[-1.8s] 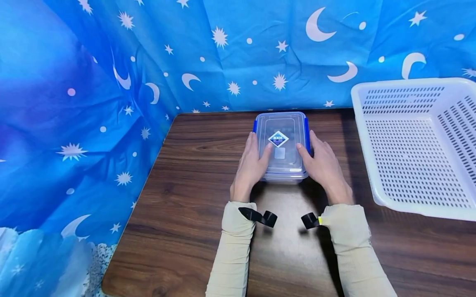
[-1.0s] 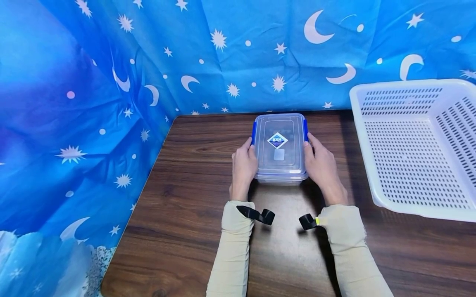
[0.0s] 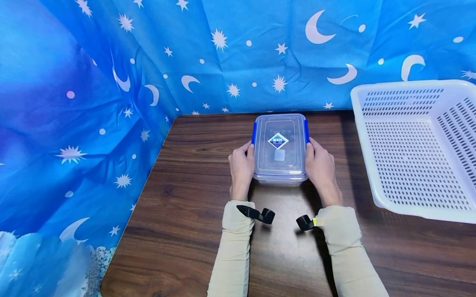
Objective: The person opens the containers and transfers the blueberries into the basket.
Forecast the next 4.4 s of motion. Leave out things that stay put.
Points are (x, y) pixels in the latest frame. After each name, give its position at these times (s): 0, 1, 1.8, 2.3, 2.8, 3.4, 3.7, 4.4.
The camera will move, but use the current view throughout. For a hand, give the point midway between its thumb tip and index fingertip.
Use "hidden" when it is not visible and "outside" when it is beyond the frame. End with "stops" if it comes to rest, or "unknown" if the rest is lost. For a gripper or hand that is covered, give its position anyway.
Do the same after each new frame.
left hand: (249, 142) (249, 142) (249, 142) (249, 143) (249, 143) (250, 148) stops

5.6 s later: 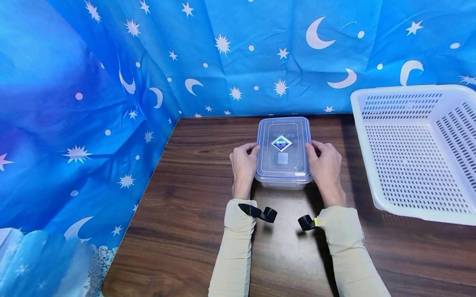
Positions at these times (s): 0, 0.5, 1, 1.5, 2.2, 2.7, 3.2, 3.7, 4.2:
clear plastic lid with diamond label: (283, 148) (282, 146) (274, 143) (266, 144) (250, 146) (237, 149) (225, 151) (220, 155) (218, 160)
left hand: (255, 143) (252, 141) (245, 139) (236, 139) (221, 142) (209, 146) (198, 150) (195, 153) (193, 159)
right hand: (309, 141) (307, 138) (299, 137) (290, 137) (274, 138) (260, 140) (248, 142) (241, 147) (235, 158)

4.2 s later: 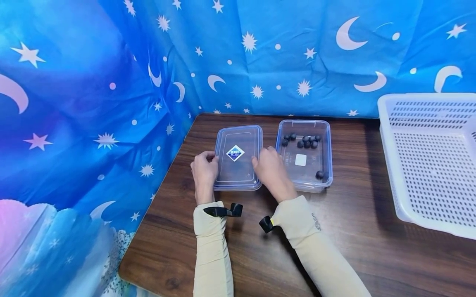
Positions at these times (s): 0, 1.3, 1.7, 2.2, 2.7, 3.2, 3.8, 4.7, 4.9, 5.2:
clear plastic lid with diamond label: (238, 157) (235, 169) stops
left hand: (212, 155) (212, 167) (212, 168) (212, 167) (211, 161) (229, 152) (254, 150) (274, 153) stops
right hand: (253, 156) (247, 174) (248, 173) (249, 175) (240, 170) (249, 151) (279, 144) (308, 151) (309, 156) (311, 162)

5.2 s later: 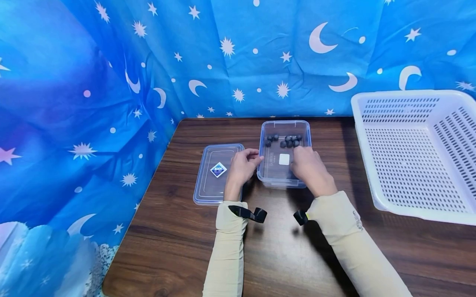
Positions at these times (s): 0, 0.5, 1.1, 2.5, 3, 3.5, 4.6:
blueberry: hidden hidden hidden (293, 152) (306, 143) (326, 137) (377, 126)
right hand: (293, 161) (292, 163) (290, 168) (291, 151) (305, 142) (325, 137) (375, 125)

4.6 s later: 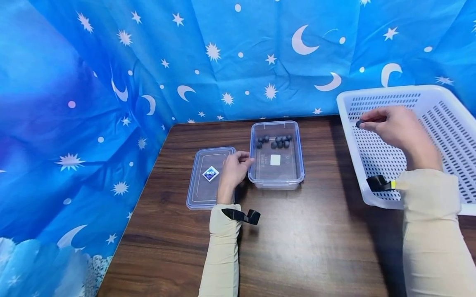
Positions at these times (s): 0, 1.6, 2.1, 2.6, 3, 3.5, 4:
blueberry: (359, 124) (374, 153) (376, 157) stops
right hand: (358, 123) (376, 155) unknown

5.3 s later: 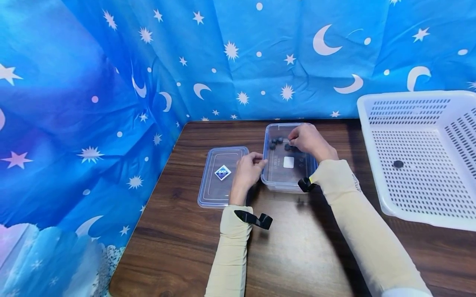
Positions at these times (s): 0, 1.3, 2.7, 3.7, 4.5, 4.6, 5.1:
blueberry: (287, 148) hidden (285, 145) (294, 136) (300, 131) (301, 131) (312, 127)
right hand: (288, 140) (285, 143) (283, 144) (291, 134) (298, 129) (299, 129) (308, 125)

